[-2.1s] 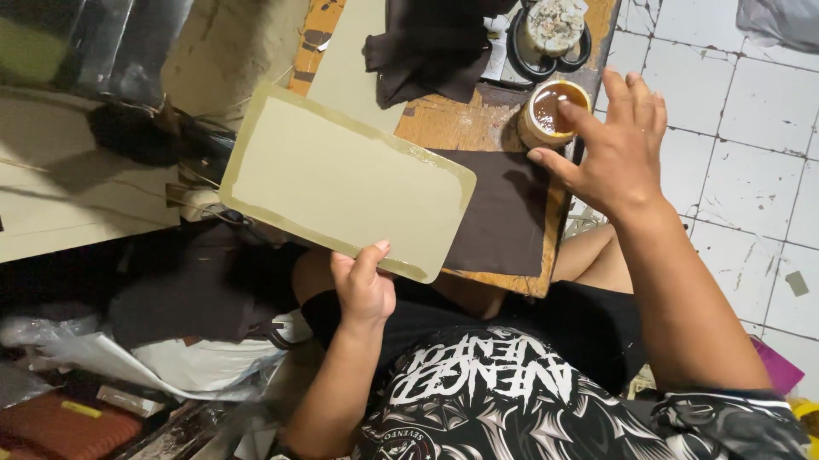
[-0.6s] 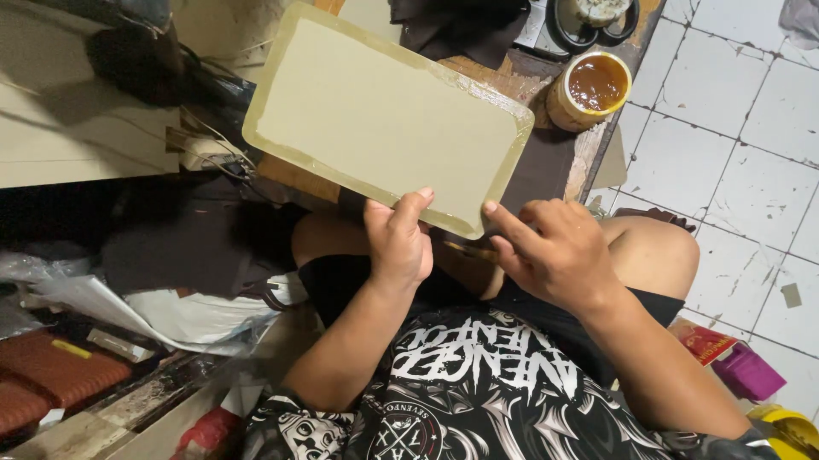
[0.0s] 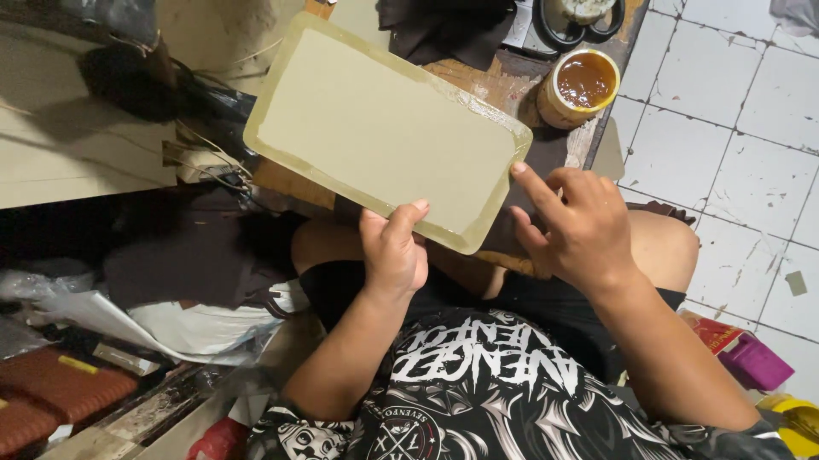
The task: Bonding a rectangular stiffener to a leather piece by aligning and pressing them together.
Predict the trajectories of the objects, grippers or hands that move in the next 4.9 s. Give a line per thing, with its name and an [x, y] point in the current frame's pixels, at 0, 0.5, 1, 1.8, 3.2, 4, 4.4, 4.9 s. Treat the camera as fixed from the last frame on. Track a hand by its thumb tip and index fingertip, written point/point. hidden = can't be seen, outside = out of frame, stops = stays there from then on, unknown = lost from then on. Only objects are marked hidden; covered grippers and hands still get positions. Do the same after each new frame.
beige rounded rectangular stiffener: [388, 133] [392, 143] [393, 162] [509, 163] [470, 190] stops
left hand: [425, 196]/[397, 167] [421, 199]/[394, 171] [410, 227]/[397, 171] [319, 196]/[314, 179] [349, 194]/[348, 191] [330, 180]/[333, 180] [341, 195]/[348, 179] [336, 195]/[347, 180]
right hand: [516, 209]/[514, 172] [511, 234]/[509, 225] [523, 232]/[524, 232] [592, 216]/[628, 187] [570, 219]/[599, 197] [567, 211]/[599, 191] [563, 210]/[595, 193] [559, 213]/[593, 196]

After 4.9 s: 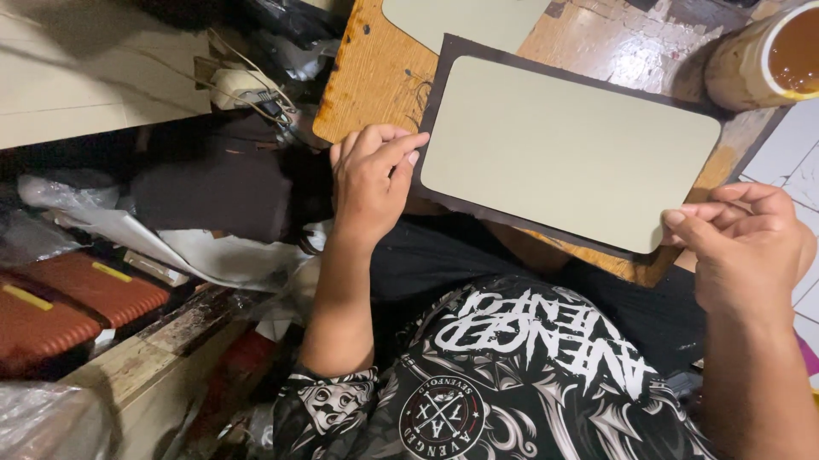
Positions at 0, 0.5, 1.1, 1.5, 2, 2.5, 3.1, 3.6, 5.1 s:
beige rounded rectangular stiffener: [567, 153] [564, 158] [550, 157] [547, 157] [558, 161] [558, 161] [558, 161] [567, 228] hidden
dark brown leather piece: [564, 153] [564, 153] [564, 153] [564, 153] [564, 153] [564, 153] [564, 153] [578, 239] [584, 181]
left hand: [409, 156]/[425, 139] [429, 161]/[430, 137] [427, 159]/[426, 136] [426, 159]/[425, 136] [422, 161]/[422, 138] [549, 243]/[554, 156] [416, 197]/[443, 182] [440, 215]/[436, 172] [505, 187]/[491, 105]
right hand: [677, 210]/[729, 196] [679, 208]/[726, 197] [668, 205]/[720, 191] [661, 203]/[716, 191] [611, 193]/[657, 139] [581, 210]/[632, 132] [579, 277]/[619, 195] [694, 273]/[791, 231] [636, 216]/[713, 130]

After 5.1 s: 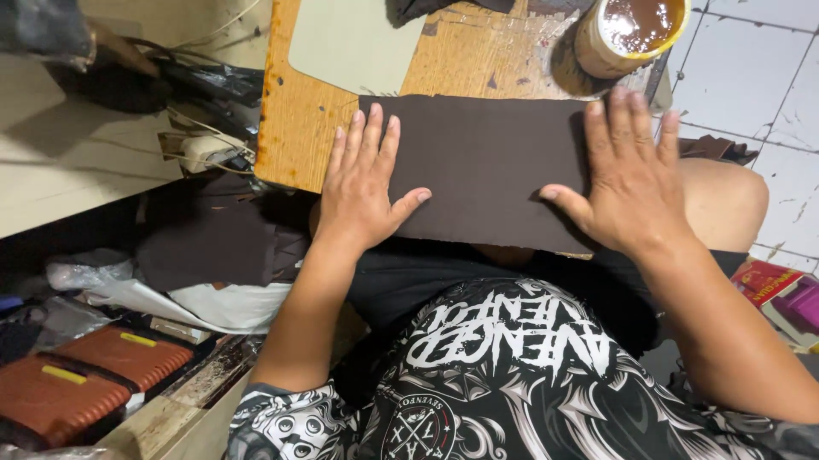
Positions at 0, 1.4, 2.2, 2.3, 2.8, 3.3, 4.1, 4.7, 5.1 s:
left hand: [428, 190]/[394, 120] [477, 246]/[449, 164] [439, 168]/[407, 93] [432, 169]/[401, 95] [431, 175]/[400, 97] [507, 211]/[487, 129] [480, 174]/[447, 91] [455, 244]/[434, 167] [390, 223]/[417, 198]
right hand: [544, 192]/[593, 99] [515, 213]/[542, 135] [517, 214]/[551, 134] [515, 212]/[559, 127] [488, 206]/[513, 119] [526, 200]/[565, 109] [528, 195]/[578, 105] [534, 237]/[582, 149] [549, 268]/[604, 176]

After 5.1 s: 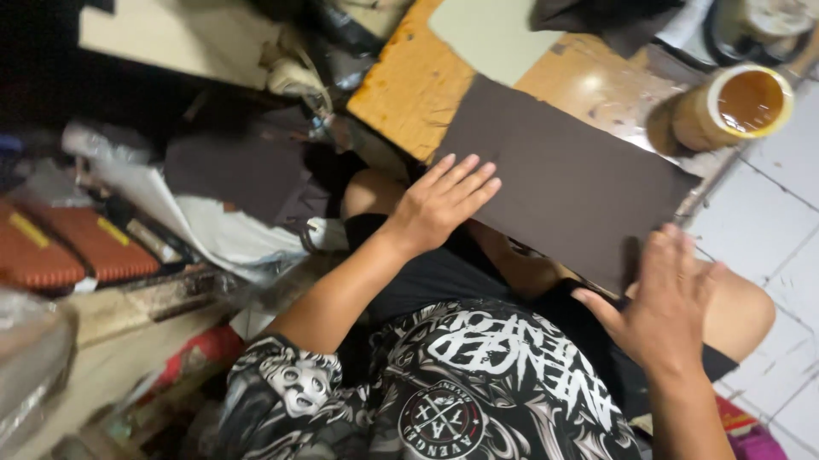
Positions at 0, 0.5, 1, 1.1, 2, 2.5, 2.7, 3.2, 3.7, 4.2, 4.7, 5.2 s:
beige rounded rectangular stiffener: hidden hidden [243, 224] [229, 212] [256, 177] stops
dark brown leather piece: [559, 183] [427, 207] [249, 226] [235, 213] [253, 180] stops
beige rounded rectangular stiffener: [493, 32] [493, 32] [493, 32] [493, 32] [493, 32] [493, 32] [493, 32] [493, 32] [493, 32] [493, 32] outside outside
dark brown leather piece: [604, 22] [604, 22] [604, 22] [604, 22] [604, 22] [604, 22] [604, 22] [604, 22] [604, 22] [604, 22] [604, 22] outside
left hand: [463, 195]/[496, 183] [309, 237]/[319, 225] [241, 262]/[238, 257] [233, 250]/[228, 250] [353, 190]/[372, 205] [329, 154]/[331, 157] [302, 138]/[320, 145] [524, 178]/[517, 164] [522, 97]/[512, 53] [490, 28]/outside [490, 25]/outside outside
right hand: [582, 295]/[661, 232] [645, 282]/[711, 241] [626, 253]/[664, 223] [625, 254]/[672, 224] [622, 232]/[691, 200] [641, 245]/[719, 234] [672, 256]/[710, 244] [706, 288]/[707, 245] [674, 315]/[674, 261] [664, 301]/[669, 272] [656, 296]/[671, 270] [666, 304]/[696, 283]

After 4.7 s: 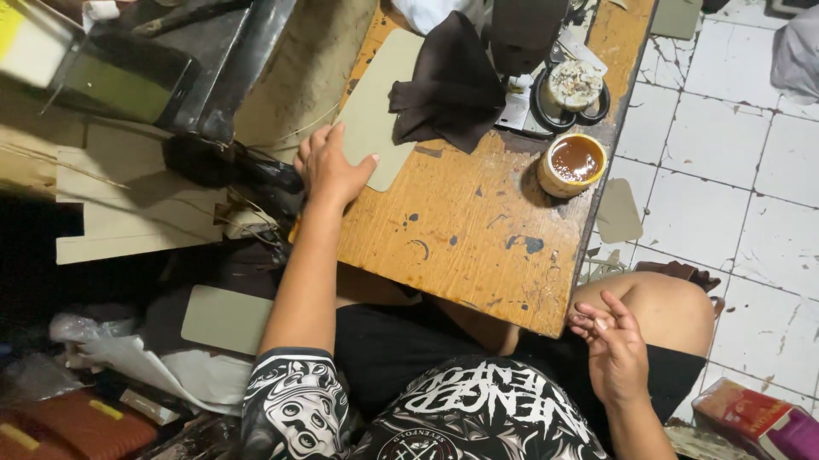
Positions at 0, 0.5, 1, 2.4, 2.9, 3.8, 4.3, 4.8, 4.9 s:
beige rounded rectangular stiffener: [377, 112] [373, 136] [373, 136] [373, 136] [373, 136] [378, 104] [314, 102] [379, 137] [378, 140]
dark brown leather piece: [448, 89] [460, 86] [408, 184] [462, 236] [468, 244] [460, 250] [462, 252] [457, 237] [457, 237]
left hand: [379, 155]/[346, 124] [437, 91]/[439, 88] [406, 142]/[395, 151] [361, 297]/[362, 273] [362, 262]/[356, 230] [348, 136]/[310, 112] [272, 145]/[259, 133] [331, 188]/[332, 186] [328, 190]/[330, 188]
right hand: [599, 325]/[605, 297] [608, 330]/[626, 303] [492, 275]/[541, 220] [532, 326]/[531, 294] [540, 309]/[548, 280] [538, 268]/[560, 235] [422, 282]/[421, 221] [447, 266]/[462, 200] [477, 270]/[497, 207]

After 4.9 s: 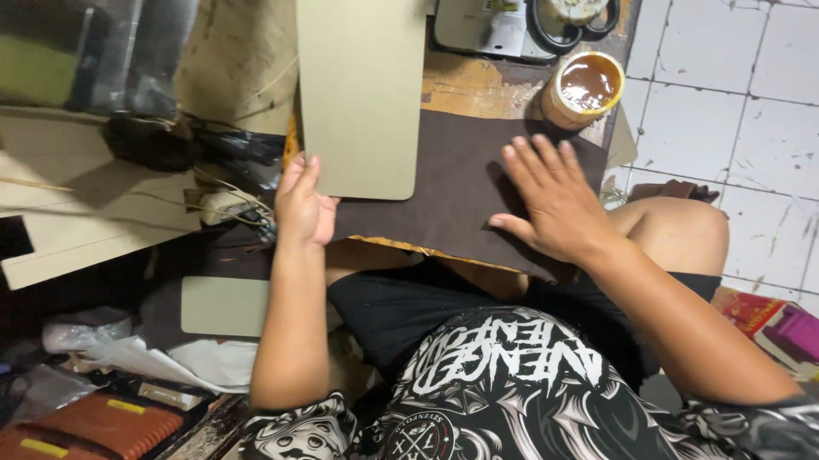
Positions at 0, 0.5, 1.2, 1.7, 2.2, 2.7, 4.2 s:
beige rounded rectangular stiffener: [360, 89] [378, 96] [433, 159] [447, 153] [470, 141] [462, 138] [387, 161]
left hand: [312, 157]/[314, 154] [337, 186]/[325, 167] [389, 252]/[377, 210] [407, 259]/[390, 211] [410, 256]/[396, 206] [408, 249]/[392, 197] [424, 232]/[418, 206]
right hand: [491, 224]/[506, 150] [581, 149]/[650, 82] [566, 142]/[597, 83] [591, 153]/[625, 106] [568, 222]/[566, 122] [535, 235]/[517, 181] [572, 143]/[608, 69]

